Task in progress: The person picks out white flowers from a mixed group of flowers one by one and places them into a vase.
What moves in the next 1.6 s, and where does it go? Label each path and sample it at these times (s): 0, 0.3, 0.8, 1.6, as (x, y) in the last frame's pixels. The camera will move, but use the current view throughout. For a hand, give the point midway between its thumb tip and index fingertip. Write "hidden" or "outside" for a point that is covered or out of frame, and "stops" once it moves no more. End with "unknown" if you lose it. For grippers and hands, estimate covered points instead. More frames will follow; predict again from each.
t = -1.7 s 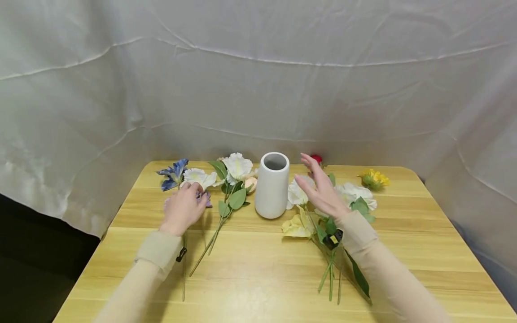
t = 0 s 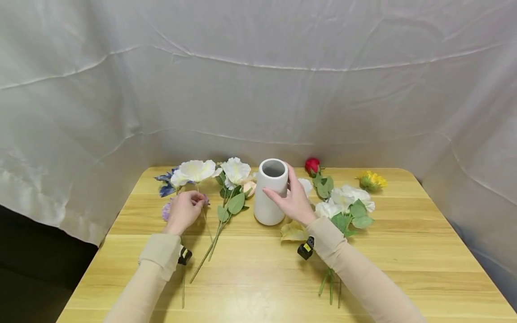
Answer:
white iris flower: (195, 177) (195, 167) (201, 147) (217, 85)
left hand: (206, 201) (204, 191) (211, 172) (234, 119)

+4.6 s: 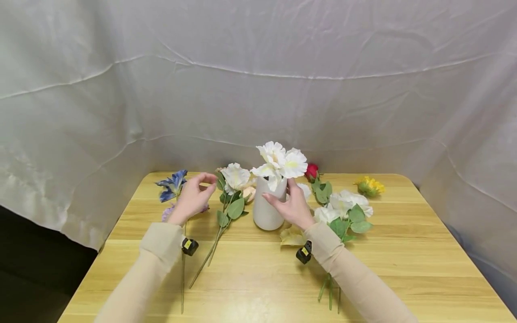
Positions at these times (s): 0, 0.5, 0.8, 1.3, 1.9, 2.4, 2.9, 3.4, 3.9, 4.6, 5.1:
white iris flower: (234, 179) (234, 179) (234, 179) (234, 179) (240, 176) (241, 176) (230, 171) (217, 160) (214, 145) (204, 96) (191, 76)
left hand: (218, 182) (224, 201) (229, 205) (232, 208) (232, 204) (230, 204) (224, 196) (220, 191) (221, 176) (225, 139) (227, 123)

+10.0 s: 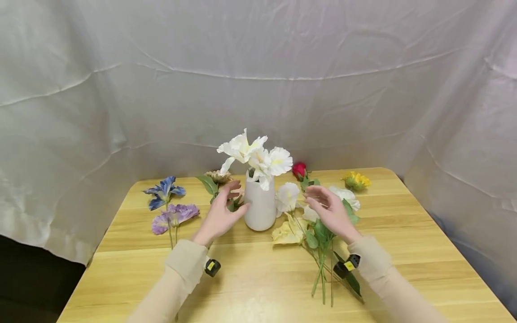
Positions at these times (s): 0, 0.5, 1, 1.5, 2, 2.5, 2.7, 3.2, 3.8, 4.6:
white rose with leaves: (329, 202) (329, 202) (329, 202) (329, 202) (329, 202) (332, 202) (335, 202) (346, 196) (358, 173) (363, 152)
left hand: (246, 192) (255, 188) (260, 189) (260, 190) stops
right hand: (309, 194) (340, 212) (345, 229) (337, 234) (330, 237) (328, 238) (329, 238) (335, 229) (345, 215) (340, 195)

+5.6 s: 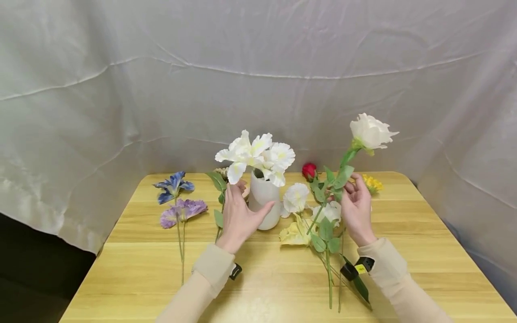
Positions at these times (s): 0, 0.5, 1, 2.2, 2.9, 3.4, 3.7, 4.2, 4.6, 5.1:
white rose with leaves: (369, 136) (372, 120) (394, 110) (348, 122) (319, 122) (313, 114) (305, 114) (296, 114) (294, 116) (290, 142)
left hand: (262, 192) (280, 203) (275, 183) (269, 180) (268, 181) (269, 181) (268, 182) stops
right hand: (340, 177) (338, 164) (339, 149) (307, 154) (294, 158) (292, 156) (288, 157) (286, 156) (282, 158) (280, 174)

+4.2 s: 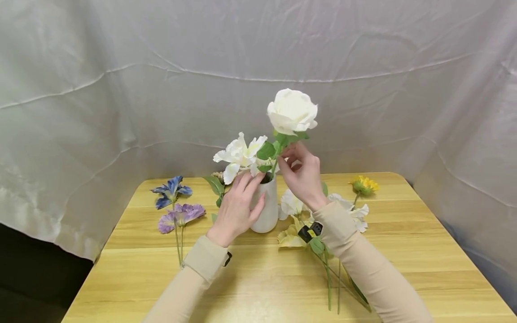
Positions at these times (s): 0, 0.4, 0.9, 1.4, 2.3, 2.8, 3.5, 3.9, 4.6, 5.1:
white rose with leaves: (292, 116) (290, 118) (286, 144) (290, 150) stops
white iris flower: (291, 204) (291, 204) (291, 204) (291, 204) (291, 204) (291, 204) (291, 204) (291, 204) (293, 200) (307, 192)
left hand: (265, 184) (264, 186) (262, 185) (254, 190) (251, 212) (276, 226) (289, 239) (289, 241) (286, 240) (282, 236)
right hand: (282, 158) (279, 160) (277, 176) (275, 179) (296, 189) (322, 201) (313, 231) (308, 230) (306, 232) (311, 219)

